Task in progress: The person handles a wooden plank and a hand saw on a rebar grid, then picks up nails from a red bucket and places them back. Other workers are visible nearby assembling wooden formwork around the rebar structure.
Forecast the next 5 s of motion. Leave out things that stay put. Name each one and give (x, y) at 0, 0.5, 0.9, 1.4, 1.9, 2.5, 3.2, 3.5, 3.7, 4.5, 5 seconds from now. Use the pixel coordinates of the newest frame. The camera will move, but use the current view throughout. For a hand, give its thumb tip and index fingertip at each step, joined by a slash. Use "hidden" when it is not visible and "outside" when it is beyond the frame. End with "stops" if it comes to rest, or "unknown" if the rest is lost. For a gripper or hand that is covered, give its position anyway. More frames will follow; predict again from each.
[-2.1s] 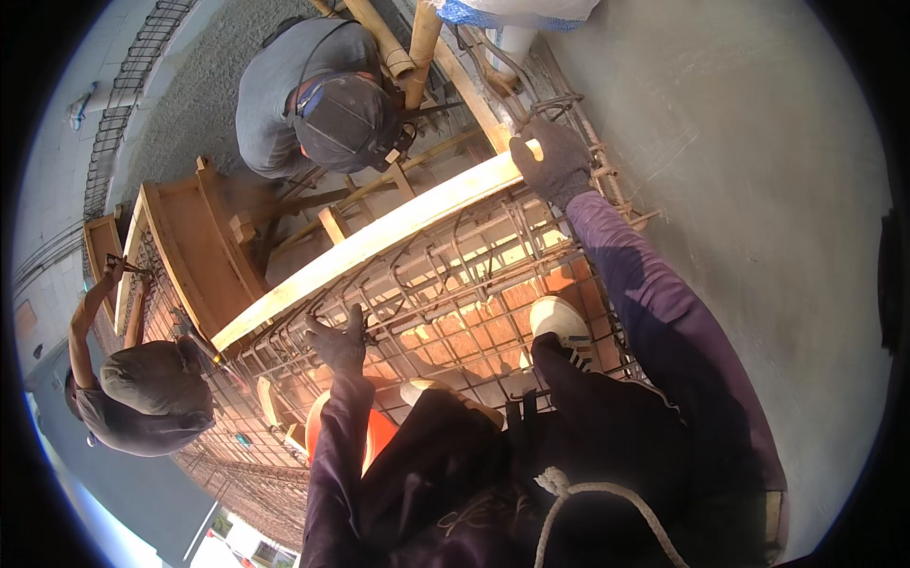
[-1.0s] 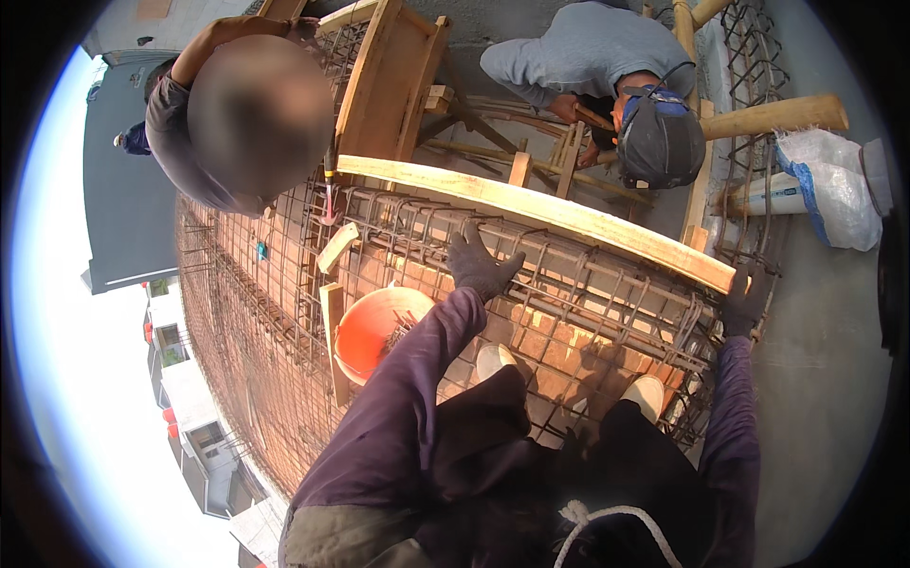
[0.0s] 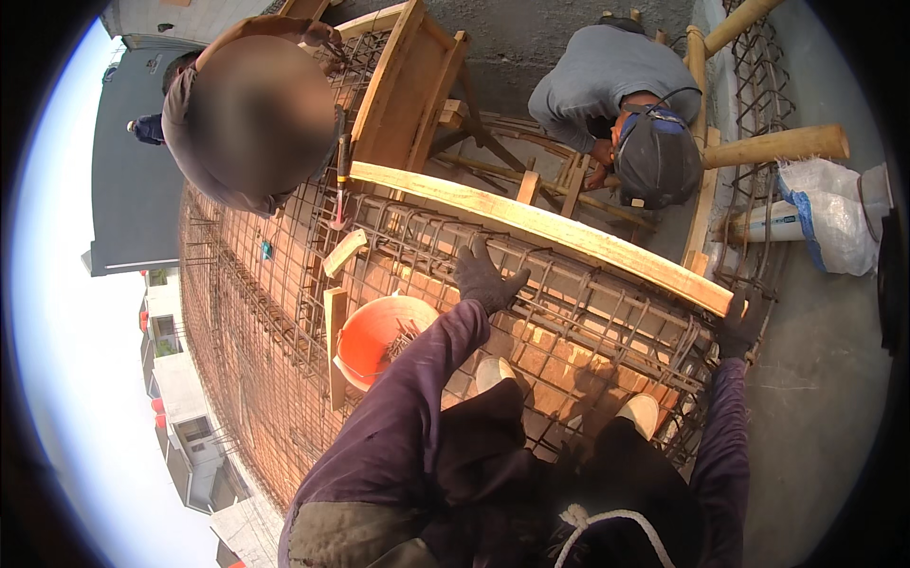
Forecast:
long wooden plank: (552, 226) (551, 226) (552, 226) (550, 225) (551, 227) (551, 227) (551, 226) (551, 226) (548, 226) (599, 245) (601, 244)
left hand: (525, 274)/(475, 236) (525, 274)/(477, 238) (525, 275)/(476, 238) (525, 274)/(477, 238) (522, 275)/(477, 238) (522, 275)/(476, 238) (522, 274)/(477, 239) (523, 274)/(477, 238) (523, 275)/(475, 238) (509, 270)/(463, 230) (508, 267)/(462, 225)
right hand: (735, 298)/(742, 290) (737, 299)/(742, 289) (737, 301)/(742, 290) (738, 300)/(743, 289) (734, 298)/(742, 291) (736, 300)/(739, 289) (736, 301)/(741, 288) (737, 302)/(741, 288) (735, 300)/(739, 286) (724, 283)/(731, 289) (721, 281)/(728, 288)

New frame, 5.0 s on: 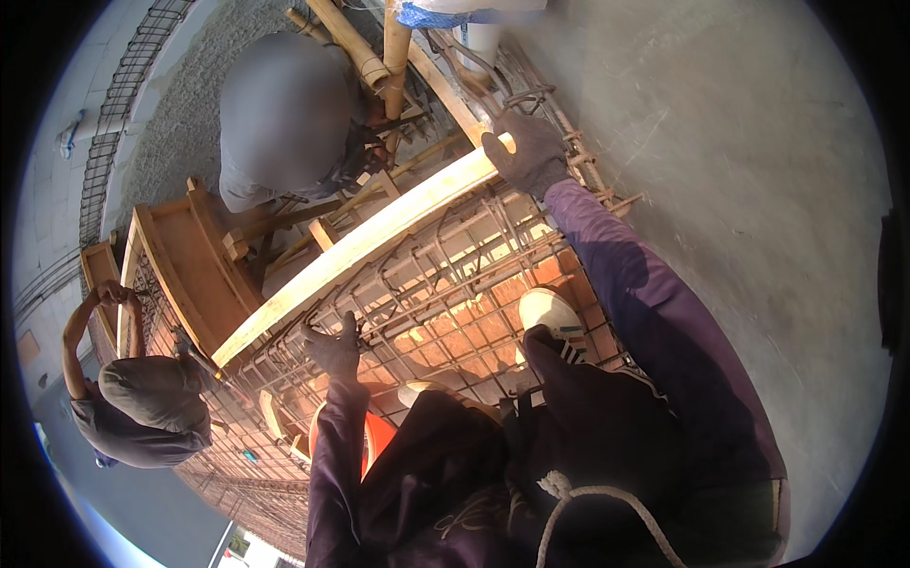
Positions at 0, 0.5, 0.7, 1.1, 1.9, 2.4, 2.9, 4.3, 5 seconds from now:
long wooden plank: (360, 243) (361, 244) (358, 247) (357, 245) (359, 244) (351, 252) (330, 267) (318, 277) (318, 277)
hand saw with yellow handle: hidden hidden hidden hidden hidden hidden (254, 211) (352, 358) (384, 346)
left hand: (352, 315)/(298, 323) (353, 315)/(300, 324) (353, 314)/(303, 325) (353, 314)/(304, 326) (353, 315)/(301, 325) (357, 312)/(308, 326) (311, 343)/(312, 345) (322, 386)/(324, 398) (349, 305)/(302, 309)
right hand: (482, 141)/(501, 134) (484, 140)/(503, 132) (488, 139)/(505, 131) (489, 139)/(505, 130) (485, 141)/(502, 131) (501, 135)/(509, 130) (490, 124)/(496, 101) (401, 321)/(414, 308) (465, 203)/(443, 142)

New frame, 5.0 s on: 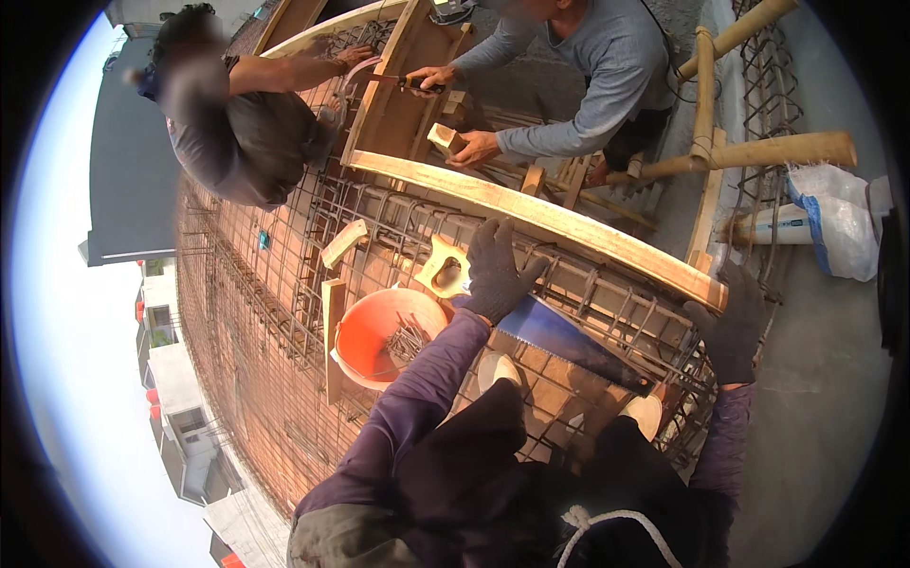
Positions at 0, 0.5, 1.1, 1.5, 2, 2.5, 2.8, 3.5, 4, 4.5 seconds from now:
long wooden plank: (547, 217) (554, 225) (555, 235) (555, 231) (557, 232) (556, 217) (553, 205) (556, 212) (555, 215) (552, 207)
left hand: (541, 261)/(507, 219) (562, 246)/(521, 187) (558, 247)/(521, 193) (557, 248)/(520, 195) (552, 247)/(517, 191) (562, 243)/(526, 186) (571, 237)/(536, 181) (564, 241)/(539, 187) (560, 238)/(540, 189) (571, 237)/(548, 187)
right hand: (693, 306)/(729, 264) (707, 317)/(742, 290) (702, 332)/(740, 306) (702, 326)/(739, 302) (700, 322)/(738, 297) (709, 310)/(745, 291) (717, 302)/(748, 279) (714, 307)/(746, 287) (714, 308)/(748, 288) (720, 303)/(748, 280)

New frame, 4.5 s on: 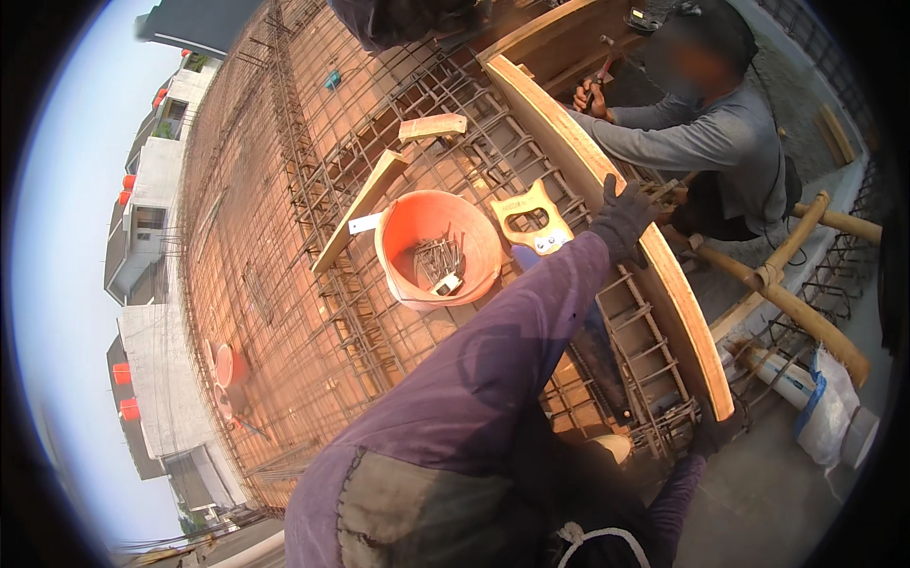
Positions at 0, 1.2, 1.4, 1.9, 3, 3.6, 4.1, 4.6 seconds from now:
long wooden plank: (638, 227) (683, 271) (693, 267) (708, 279) (652, 237) (674, 253) (640, 237) (638, 227)
left hand: (639, 263)/(650, 211) (618, 255)/(635, 209) (621, 255)/(635, 209) (620, 236)/(627, 205) (619, 254)/(638, 210) (617, 260)/(632, 210) (587, 221)/(591, 169) (376, 223)/(354, 220)
right hand: (705, 396)/(735, 395) (680, 403)/(717, 405) (684, 400)/(722, 401) (680, 407)/(712, 407) (689, 402)/(722, 406) (679, 405)/(715, 407) (696, 403)/(728, 407) (707, 407)/(738, 400)

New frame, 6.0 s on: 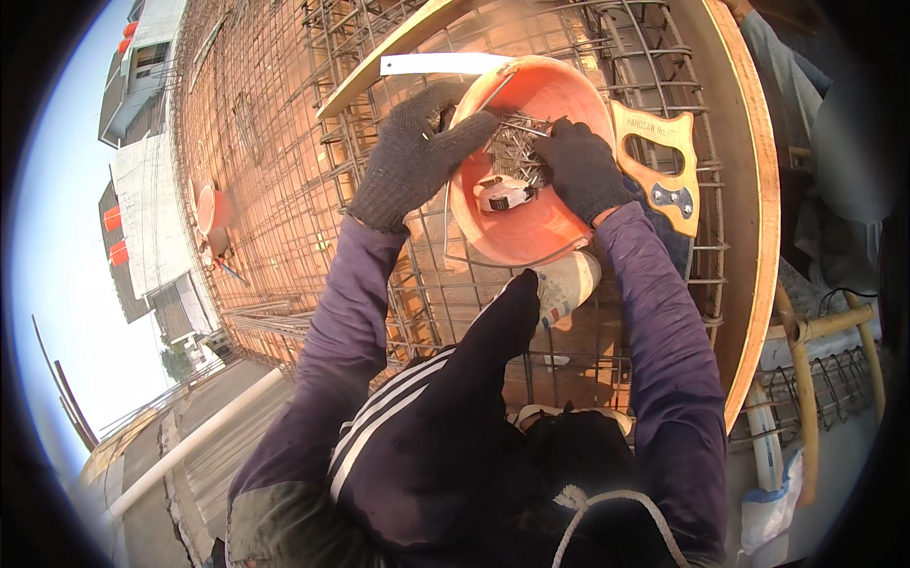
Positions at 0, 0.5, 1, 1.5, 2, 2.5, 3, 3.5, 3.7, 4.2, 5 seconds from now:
handful of nails: hidden hidden hidden hidden hidden hidden (503, 78) (484, 109) (484, 93) (504, 58) (515, 37)
left hand: (492, 123)/(483, 92) (497, 134)/(494, 98) (484, 125)/(491, 104) (495, 125)/(483, 99) (491, 123)/(481, 100) (482, 103)/(459, 68) (501, 68)/(515, 46) (466, 96)/(483, 79) (460, 68)/(481, 53) (506, 94)/(519, 79) (527, 76)/(552, 50)
right hand: (546, 160)/(539, 149) (542, 152)/(537, 145) (534, 159)/(537, 157) (551, 166)/(553, 161) (515, 126)/(515, 123) (535, 123)/(532, 124) (522, 109)/(514, 99) (507, 107)/(510, 108) (560, 92)/(555, 92) (561, 86)/(554, 95) (556, 143)/(551, 124)

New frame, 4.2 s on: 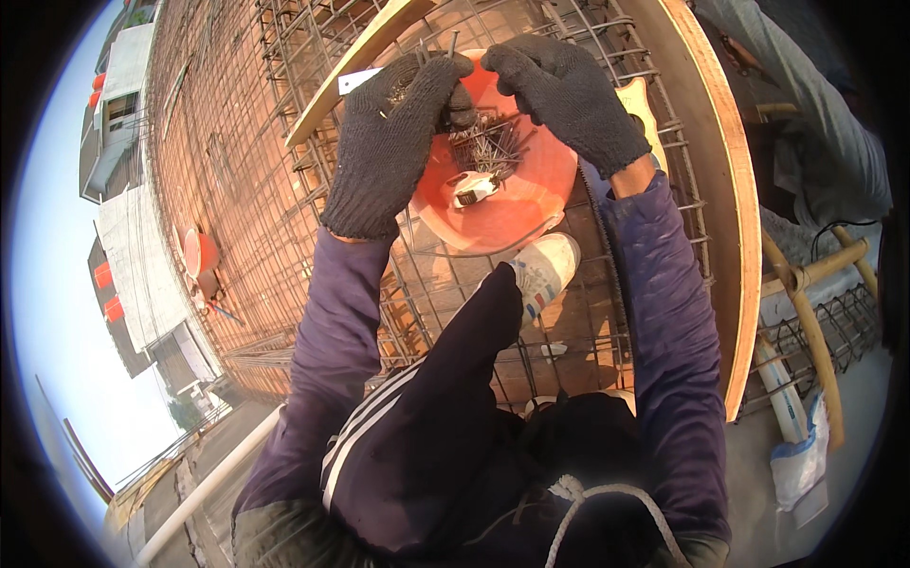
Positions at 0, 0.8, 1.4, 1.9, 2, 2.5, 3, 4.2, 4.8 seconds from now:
handful of nails: (444, 54) (448, 30) (446, 43) (447, 41) (444, 42) (445, 42) (437, 42) stops
left hand: (450, 87)/(462, 72) (465, 65)/(484, 35) (444, 77)/(465, 52) (450, 71)/(464, 53) (455, 74)/(469, 50) (452, 74)/(466, 50) (442, 87)/(464, 54) (449, 60)/(461, 61) (457, 81)/(468, 57)
right hand: (505, 72)/(502, 83) (513, 130)/(506, 114) (527, 136)/(521, 131) (521, 153)/(519, 145) (520, 152)/(519, 144) (502, 178)/(492, 159) (480, 117)/(479, 101) (526, 143)/(525, 134) (470, 190)/(473, 190)

